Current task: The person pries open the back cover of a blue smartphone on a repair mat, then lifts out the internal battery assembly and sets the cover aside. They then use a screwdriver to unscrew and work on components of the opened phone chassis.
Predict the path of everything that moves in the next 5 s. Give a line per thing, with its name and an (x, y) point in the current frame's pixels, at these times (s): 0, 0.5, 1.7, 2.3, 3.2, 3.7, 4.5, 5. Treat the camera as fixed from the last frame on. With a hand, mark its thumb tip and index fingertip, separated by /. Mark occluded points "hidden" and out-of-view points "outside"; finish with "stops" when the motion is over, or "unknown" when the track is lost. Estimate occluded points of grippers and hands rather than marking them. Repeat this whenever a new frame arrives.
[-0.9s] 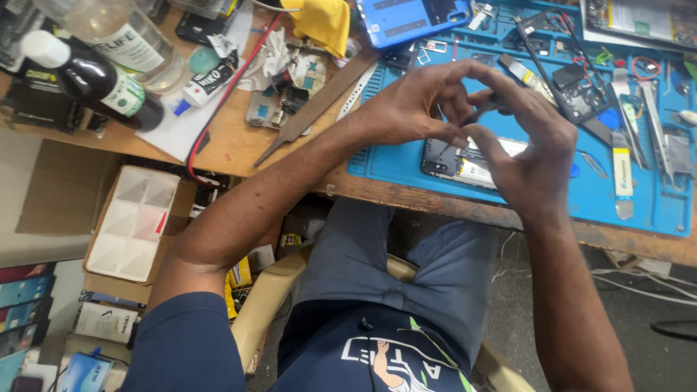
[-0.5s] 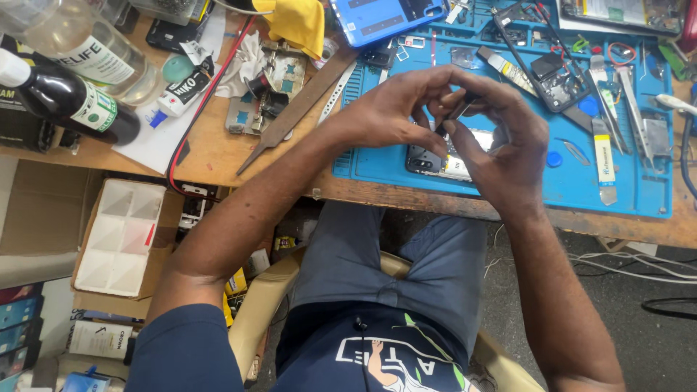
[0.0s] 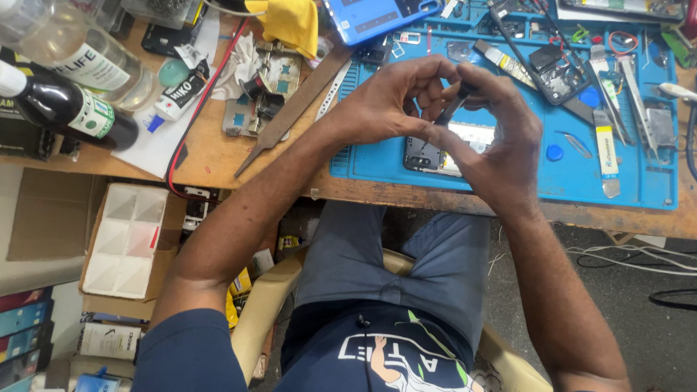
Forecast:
black precision screwdriver: (448, 113) (450, 110) (441, 117) (439, 106) (431, 104) (453, 100) (449, 101) (435, 95)
left hand: (436, 136)/(460, 81) (423, 106)/(439, 75) (408, 173)/(421, 103) (430, 130)/(445, 75) (433, 138)/(446, 79) (404, 126)/(411, 108) (412, 174)/(417, 101) (428, 111)/(439, 49)
right hand: (433, 129)/(462, 71) (445, 124)/(480, 64) (428, 128)/(461, 73) (435, 119)/(444, 59) (423, 125)/(440, 62) (442, 114)/(492, 42) (436, 110)/(474, 47) (437, 95)/(425, 25)

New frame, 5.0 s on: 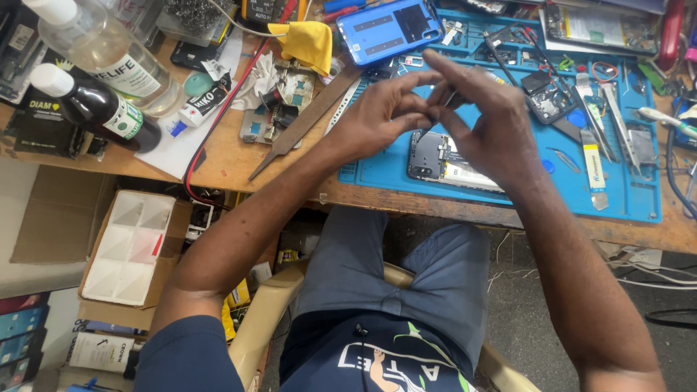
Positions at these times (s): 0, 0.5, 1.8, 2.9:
left hand: (429, 127)/(440, 72) (435, 134)/(444, 77) (416, 126)/(427, 102) (410, 187)/(419, 112)
right hand: (438, 111)/(429, 49) (434, 116)/(436, 59) (436, 124)/(474, 52) (423, 114)/(451, 58)

